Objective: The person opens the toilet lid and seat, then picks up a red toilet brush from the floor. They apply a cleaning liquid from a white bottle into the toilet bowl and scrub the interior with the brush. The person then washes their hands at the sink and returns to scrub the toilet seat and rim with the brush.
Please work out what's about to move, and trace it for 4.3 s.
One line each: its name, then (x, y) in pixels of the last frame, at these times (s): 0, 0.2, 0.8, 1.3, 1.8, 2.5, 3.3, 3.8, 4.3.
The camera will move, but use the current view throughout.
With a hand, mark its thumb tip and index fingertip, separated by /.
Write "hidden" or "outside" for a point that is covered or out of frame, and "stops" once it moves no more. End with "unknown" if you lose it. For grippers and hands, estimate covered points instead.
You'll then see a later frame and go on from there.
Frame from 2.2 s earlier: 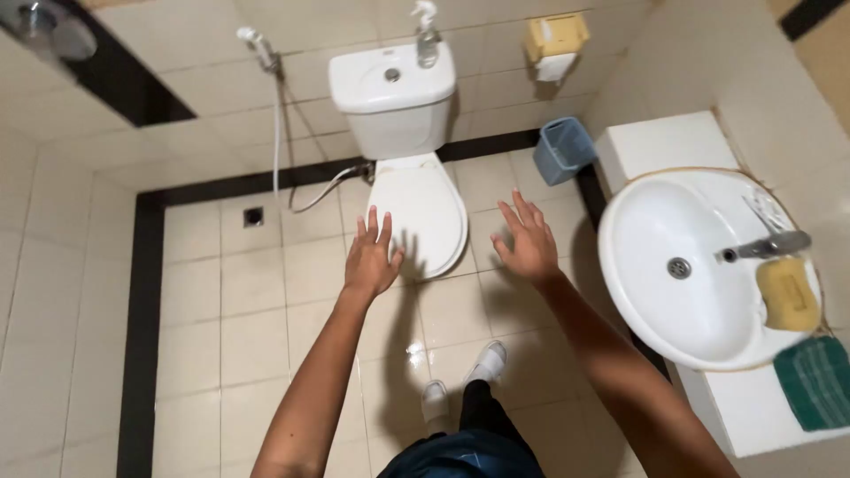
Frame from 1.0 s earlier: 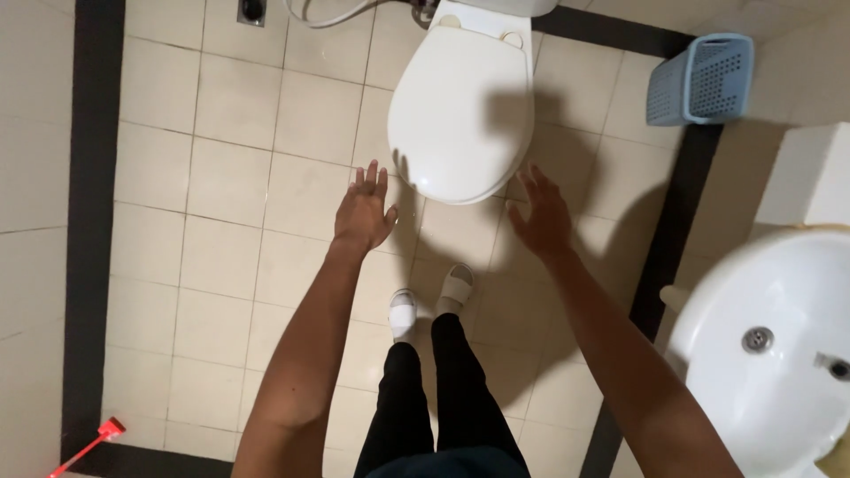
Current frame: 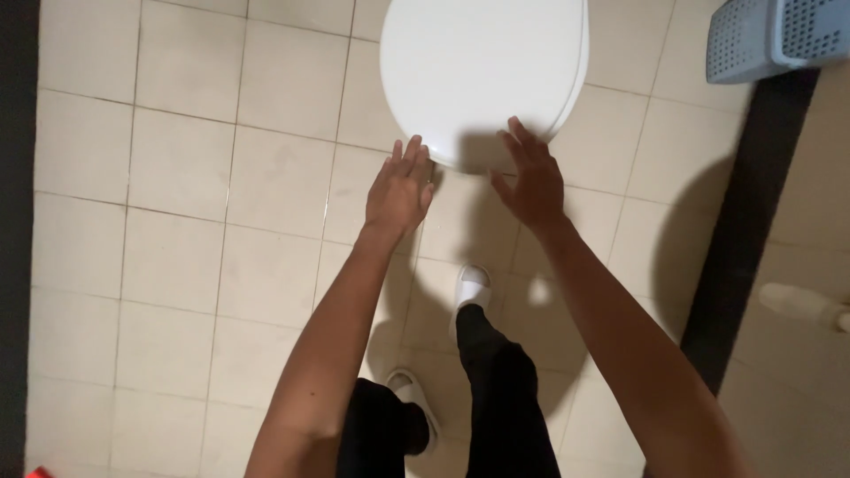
white toilet lid: (481, 69) (481, 69) (485, 69) (504, 47) (519, 5) outside outside outside outside
left hand: (428, 187)/(421, 146) (434, 181)/(426, 140) (438, 179)/(432, 146) (449, 167)/(444, 143) (461, 60)/(454, 36) outside outside (423, 162)/(410, 93) (413, 240)/(403, 195)
right hand: (493, 174)/(503, 132) (481, 183)/(493, 140) (487, 188)/(493, 155) (514, 179)/(527, 159) (564, 86)/(570, 70) outside outside (575, 134)/(596, 43) (504, 244)/(512, 191)

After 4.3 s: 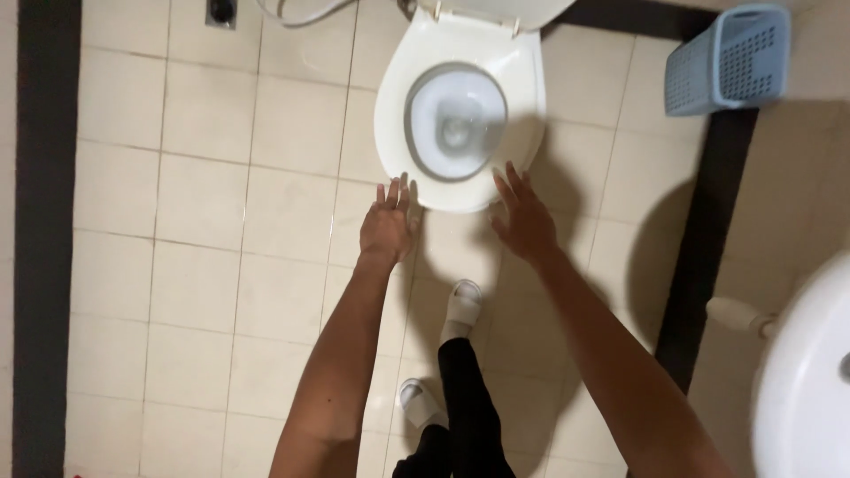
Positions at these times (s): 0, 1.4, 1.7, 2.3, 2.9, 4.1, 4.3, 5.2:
white toilet seat: (458, 117) (451, 140) (455, 117) (495, 21) outside outside outside outside
left hand: (415, 221)/(405, 183) (415, 233)/(411, 198) (412, 225)/(410, 185) (433, 149)/(418, 73) outside outside outside outside
right hand: (492, 219)/(496, 174) (462, 214)/(456, 200) (465, 201)/(462, 186) (505, 102)/(508, 88) outside outside outside outside

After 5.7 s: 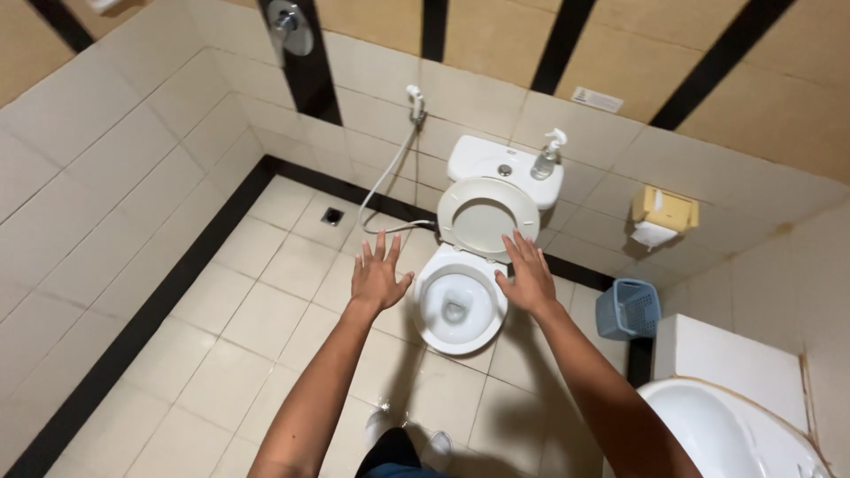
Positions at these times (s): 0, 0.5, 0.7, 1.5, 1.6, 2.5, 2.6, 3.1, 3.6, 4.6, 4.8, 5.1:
left hand: (412, 276)/(396, 234) (322, 300)/(294, 262) (278, 326)/(244, 290) (120, 476)/(60, 455) outside/(44, 475) outside outside outside outside outside outside outside
right hand: (497, 273)/(505, 234) (415, 268)/(413, 226) (375, 275)/(370, 234) (245, 352)/(227, 312) (234, 360)/(214, 320) (206, 361)/(175, 329) (198, 363)/(165, 332) (145, 413)/(95, 396) (130, 433)/(81, 417) (93, 451)/(61, 434) (91, 460)/(58, 448) (97, 471)/(72, 457)

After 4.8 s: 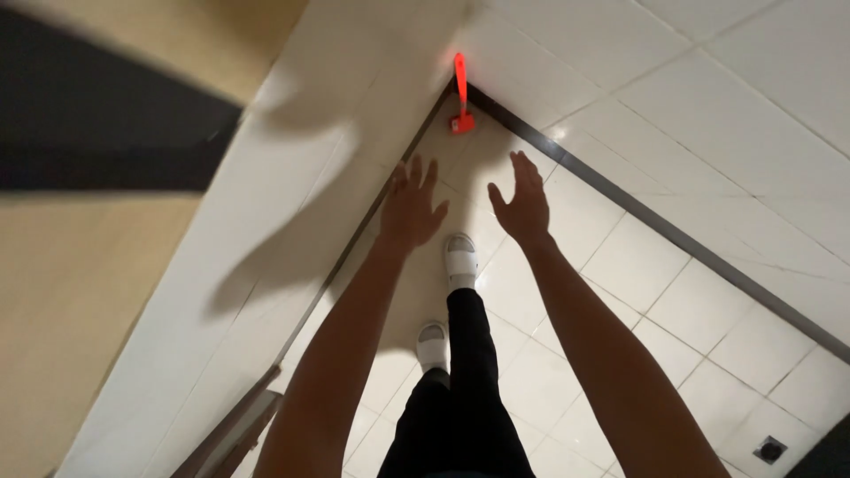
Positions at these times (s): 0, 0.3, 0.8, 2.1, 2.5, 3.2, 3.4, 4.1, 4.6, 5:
red toilet brush: (462, 94) (462, 94) (470, 126) (538, 263) (787, 398) hidden hidden hidden outside hidden
left hand: (447, 204)/(432, 158) (458, 192)/(442, 156) (485, 170)/(465, 138) (481, 223)/(504, 196) (560, 290)/(579, 261) (703, 477)/(721, 462) outside outside outside outside
right hand: (489, 187)/(513, 152) (464, 178)/(485, 149) (466, 145)/(480, 122) (495, 226)/(494, 204) (575, 306)/(577, 278) outside outside outside outside outside

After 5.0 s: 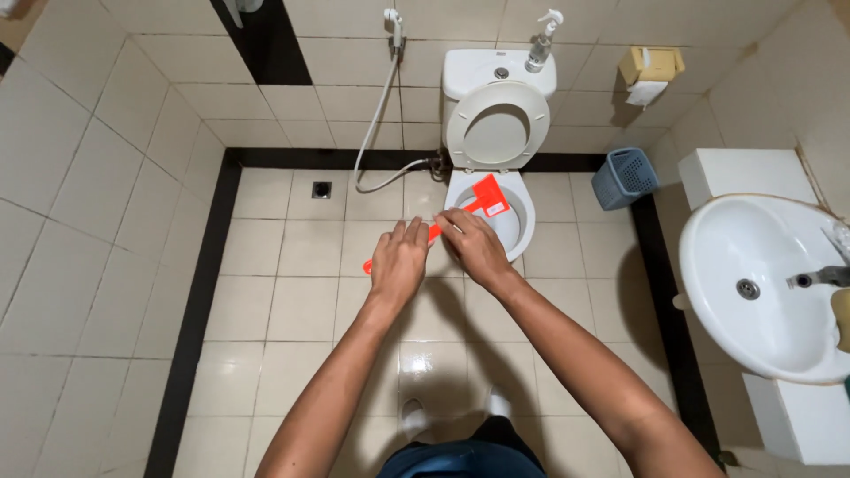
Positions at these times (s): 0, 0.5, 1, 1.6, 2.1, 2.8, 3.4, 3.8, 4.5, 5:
red toilet brush: (438, 228) (459, 207) (490, 146) (493, 97) (473, 60) (477, 58) (476, 56) (478, 61) (487, 77) (490, 86)
clear spray bottle with white nozzle: (542, 44) (542, 44) (542, 44) (542, 44) (542, 44) (541, 57) (543, 49) (556, 62) (502, 128) (498, 133)
left hand: (424, 243)/(421, 226) (445, 223)/(443, 204) (478, 161)/(476, 145) (478, 115)/(476, 98) (459, 75)/(457, 68) (463, 73)/(460, 62) (464, 73)/(460, 59) (466, 75)/(460, 72) (484, 118)/(488, 100) (512, 124)/(491, 116)
right hand: (450, 237)/(438, 215) (470, 218)/(460, 198) (501, 155)/(493, 135) (508, 105)/(513, 82) (535, 67)/(565, 49) (535, 60)/(542, 58) (543, 50)/(549, 45) (554, 62)/(564, 50) (498, 138)/(506, 125) (494, 143)/(506, 137)

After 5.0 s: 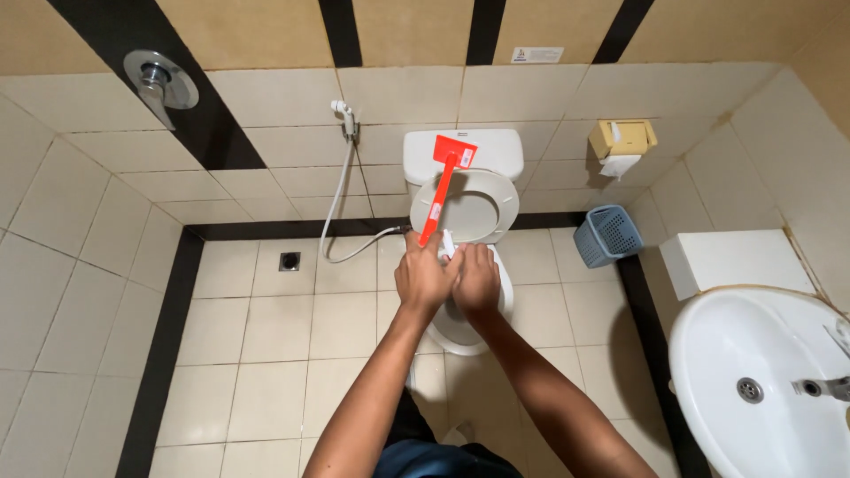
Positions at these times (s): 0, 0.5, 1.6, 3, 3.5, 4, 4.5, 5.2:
red toilet brush: (437, 204) (434, 201) (420, 164) (464, 134) (456, 126) (458, 127) (461, 125) (454, 102)
clear spray bottle with white nozzle: (450, 252) (448, 255) (432, 226) (468, 150) (451, 138) (455, 143) (457, 146) (463, 151)
left hand: (463, 248)/(441, 233) (452, 250)/(438, 236) (427, 215)/(420, 203) (447, 153)/(450, 144) (443, 142)/(450, 134) (442, 146)/(446, 137) (442, 146)/(446, 126) (438, 153)/(441, 123)
right hand: (449, 258)/(462, 250) (447, 259)/(457, 245) (428, 233)/(441, 202) (467, 167)/(475, 131) (451, 151)/(455, 122) (452, 162)/(458, 129) (453, 163)/(461, 130) (458, 170)/(468, 129)

